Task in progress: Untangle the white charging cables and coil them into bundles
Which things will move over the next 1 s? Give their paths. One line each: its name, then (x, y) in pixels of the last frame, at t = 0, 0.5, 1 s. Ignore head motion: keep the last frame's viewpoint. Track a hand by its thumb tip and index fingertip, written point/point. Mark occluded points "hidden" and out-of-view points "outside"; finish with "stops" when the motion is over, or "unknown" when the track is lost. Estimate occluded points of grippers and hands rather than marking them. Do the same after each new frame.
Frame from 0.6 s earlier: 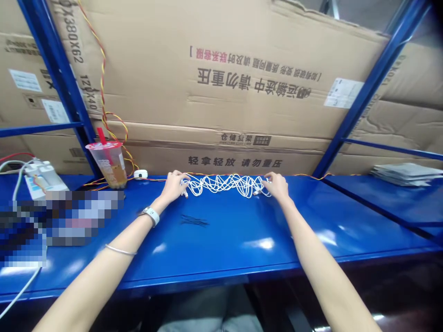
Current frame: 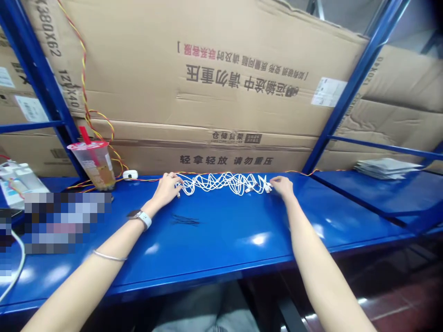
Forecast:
right hand: (271, 183)/(269, 182) (252, 185)/(250, 185) (257, 183)/(255, 187)

